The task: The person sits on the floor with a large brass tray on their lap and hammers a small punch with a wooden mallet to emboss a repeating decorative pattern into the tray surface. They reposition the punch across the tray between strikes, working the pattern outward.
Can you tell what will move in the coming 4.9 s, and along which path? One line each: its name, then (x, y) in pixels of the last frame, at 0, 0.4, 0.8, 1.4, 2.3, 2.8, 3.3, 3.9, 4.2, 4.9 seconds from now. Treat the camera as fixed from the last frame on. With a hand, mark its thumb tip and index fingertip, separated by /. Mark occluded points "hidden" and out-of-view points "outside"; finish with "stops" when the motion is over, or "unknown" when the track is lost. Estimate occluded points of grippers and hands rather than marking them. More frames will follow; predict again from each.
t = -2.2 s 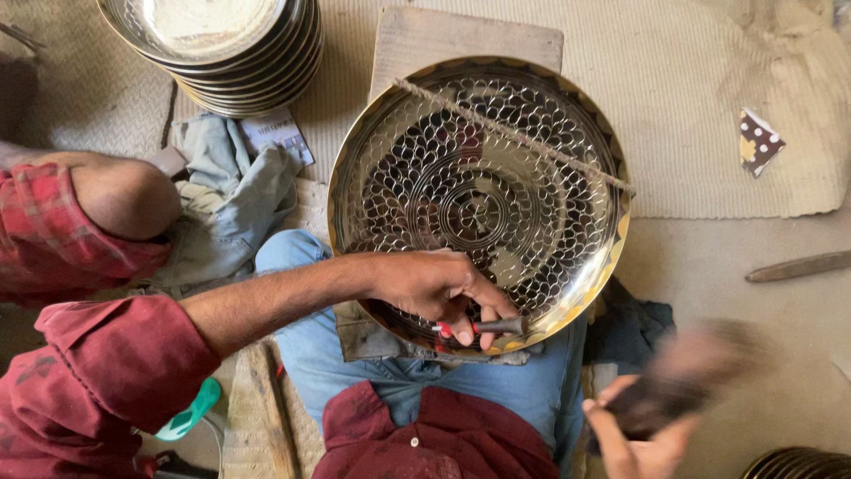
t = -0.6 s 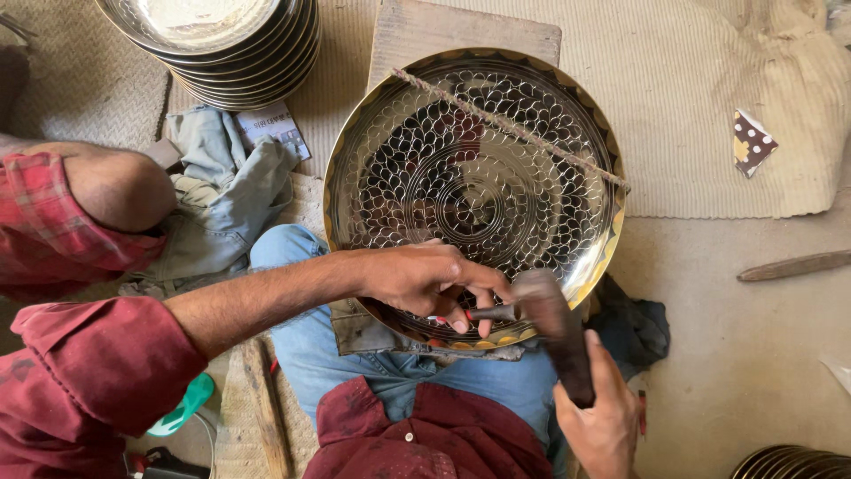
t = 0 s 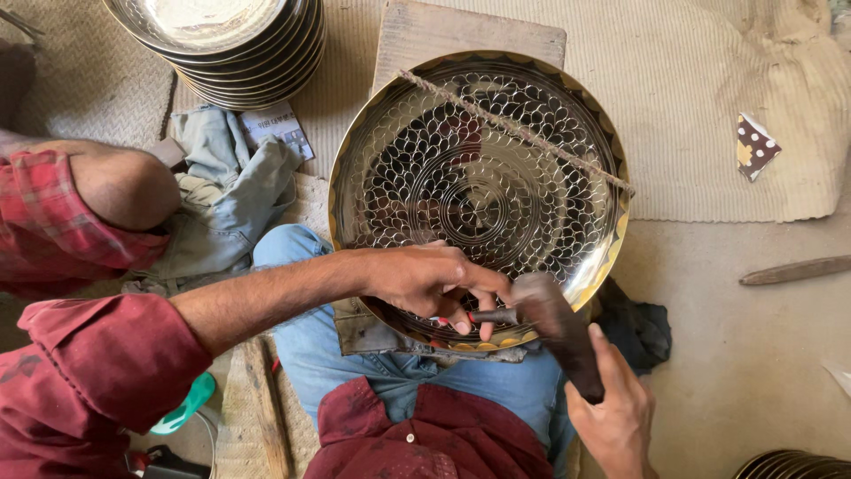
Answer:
dark wooden mallet: (561, 335) (561, 338) (557, 339) (563, 336) (604, 341) (585, 365) (585, 365) (585, 365) (586, 349) (721, 408)
steel punch with dark head and red band: (484, 317) (480, 316) (477, 315) (479, 313) (439, 258) (465, 358) (590, 427) hidden hidden (597, 390)
red-wrapped metal punch: hidden hidden hidden hidden hidden (638, 415) (658, 402) (547, 390) (460, 251) (488, 289)
left hand: (471, 300)/(518, 313) (447, 317)/(513, 317) (454, 310)/(513, 315) (481, 301)/(520, 315) (447, 288)/(445, 236) (479, 399)/(493, 340) outside/(601, 405) (552, 410)/(557, 399) (459, 283)/(472, 250) (473, 319)/(511, 272)
right hand: (579, 381)/(600, 334) (583, 376)/(600, 337) (589, 378)/(601, 337) (587, 373)/(601, 332) (572, 356)/(616, 333) (629, 407)/(656, 401) (654, 381)/(661, 383) (601, 381)/(601, 369) (573, 348)/(595, 321) (617, 430)/(660, 367)

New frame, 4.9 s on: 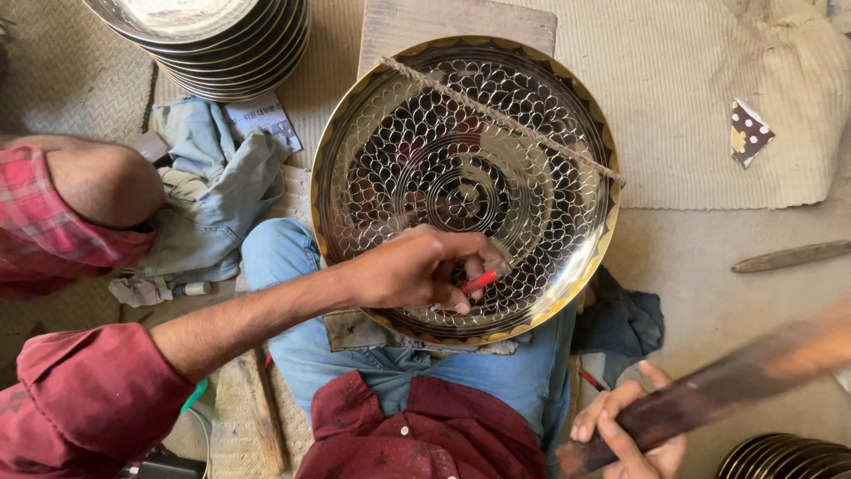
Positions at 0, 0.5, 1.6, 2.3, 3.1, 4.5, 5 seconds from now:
dark wooden mallet: (711, 397) (684, 373) (614, 317) (556, 315) (556, 314) (564, 308) (628, 297)
red-wrapped metal punch: (480, 281) (483, 293) (486, 298) (488, 300) (489, 299) (490, 288) (490, 288)
left hand: (466, 312)/(503, 264) (463, 314)/(512, 279) (452, 293)/(506, 288) (456, 301)/(511, 293) (456, 291)/(519, 285) (471, 305)/(517, 276) (450, 284)/(510, 278)
right hand: (610, 419)/(653, 356) (573, 398)/(589, 394) (559, 361)/(603, 313) (564, 359)/(603, 306) (570, 355)/(609, 305) (558, 351)/(601, 309) (561, 336)/(613, 286)

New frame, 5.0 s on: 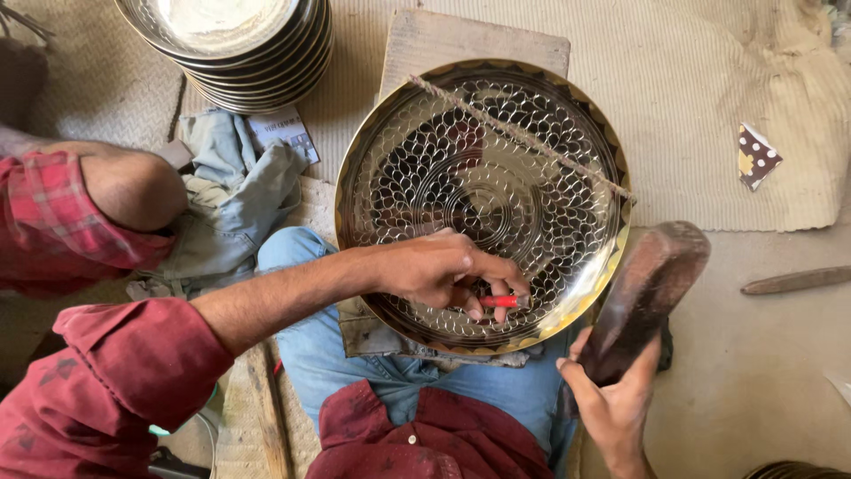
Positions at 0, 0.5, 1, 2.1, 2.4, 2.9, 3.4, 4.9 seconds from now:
dark wooden mallet: (638, 313) (558, 309) (580, 310) (645, 347) (641, 347) (646, 329) (601, 318) (594, 320)
red-wrapped metal punch: (500, 301) (500, 301) (502, 300) (501, 268) (504, 293) stops
left hand: (460, 295)/(520, 291) (459, 294)/(528, 286) (461, 295)/(526, 293) (488, 288)/(519, 257) (492, 308)/(537, 284) (476, 285)/(528, 282) (477, 293)/(531, 286) (480, 291)/(537, 286)
right hand: (569, 351)/(622, 303) (574, 352)/(609, 304) (576, 354)/(610, 301) (564, 354)/(625, 334) (569, 370)/(629, 356) (565, 358)/(623, 320) (570, 342)/(600, 307) (592, 353)/(622, 310)

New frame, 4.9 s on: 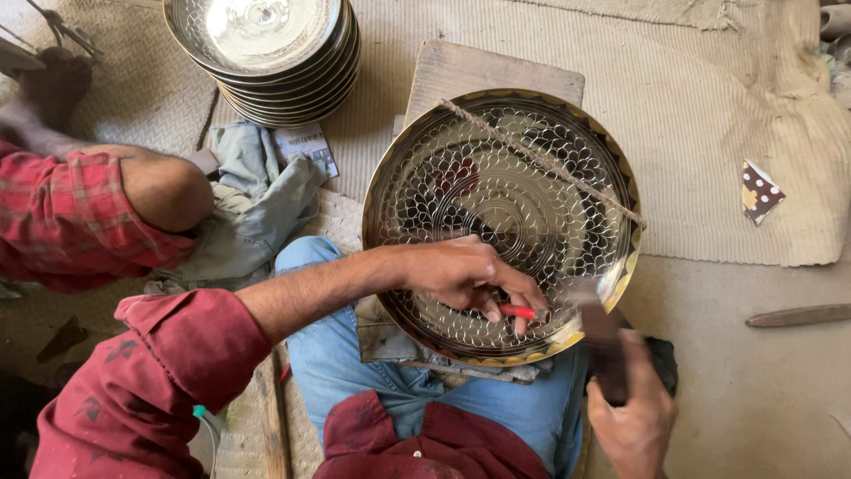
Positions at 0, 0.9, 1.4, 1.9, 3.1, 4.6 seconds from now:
dark wooden mallet: (600, 343) (644, 402) (584, 381) (590, 374) (574, 359) (659, 449)
left hand: (489, 307)/(545, 305) (502, 328)/(558, 324) (492, 329)/(553, 331) (493, 334)/(552, 336) (496, 333)/(543, 342) (504, 327)/(558, 319)
right hand: (596, 377)/(627, 334) (566, 396)/(604, 386) (578, 398)/(606, 393) (571, 390)/(600, 378) (586, 385)/(617, 364) (597, 400)/(619, 401)

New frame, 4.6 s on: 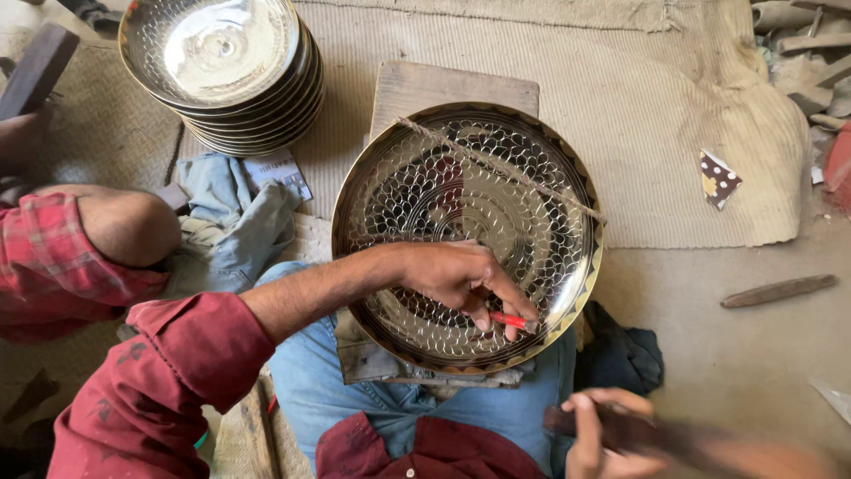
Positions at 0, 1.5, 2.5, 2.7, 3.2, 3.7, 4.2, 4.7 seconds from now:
dark wooden mallet: (652, 436) (625, 362) (615, 353) (704, 391) (627, 356) (645, 328) (597, 272) (660, 249)
red-wrapped metal punch: (511, 321) (512, 323) (515, 303) (514, 308) (508, 261) (494, 267) (501, 266) (508, 276)
left hand: (489, 332)/(540, 318) (489, 329)/(543, 323) (490, 307)/(545, 292) (497, 321)/(541, 303) (497, 278)/(525, 255) (498, 291)/(497, 247) (501, 291)/(504, 249) (505, 295)/(516, 255)
right hand: (588, 395)/(608, 393) (570, 369)/(623, 354) (586, 367)/(644, 349) (589, 365)/(643, 362) (558, 381)/(608, 345) (578, 364)/(609, 328) (598, 317)/(634, 259) (626, 312)/(653, 262)

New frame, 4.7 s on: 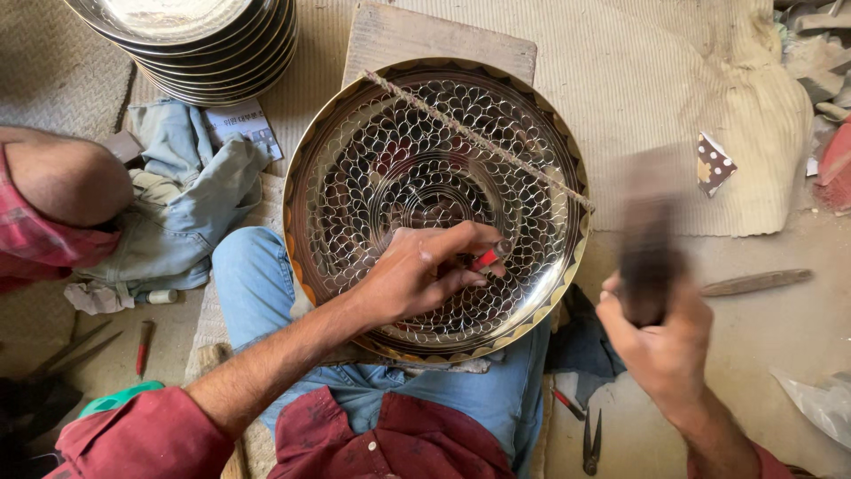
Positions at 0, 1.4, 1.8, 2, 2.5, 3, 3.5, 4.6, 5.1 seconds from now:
dark wooden mallet: (648, 239) (584, 247) (566, 256) (559, 259) (573, 246) (560, 255) (552, 260) (570, 258) (546, 257)
red-wrapped metal punch: (485, 258) (490, 261) (491, 260) (490, 257) (483, 258) (483, 263) (482, 264) (482, 259) (461, 259)
left hand: (481, 278)/(496, 237) (482, 278)/(502, 240) (482, 277)/(504, 242) (483, 275)/(503, 246) (460, 272)/(487, 241) (463, 274)/(494, 244) (465, 278)/(501, 243) (472, 276)/(496, 240) (455, 279)/(466, 243)
right hand: (604, 302)/(638, 254) (595, 304)/(616, 235) (602, 298)/(622, 231) (602, 298)/(616, 236) (612, 285)/(635, 233) (581, 309)/(594, 243) (580, 312)/(604, 242) (586, 312)/(609, 244) (601, 300)/(604, 237)

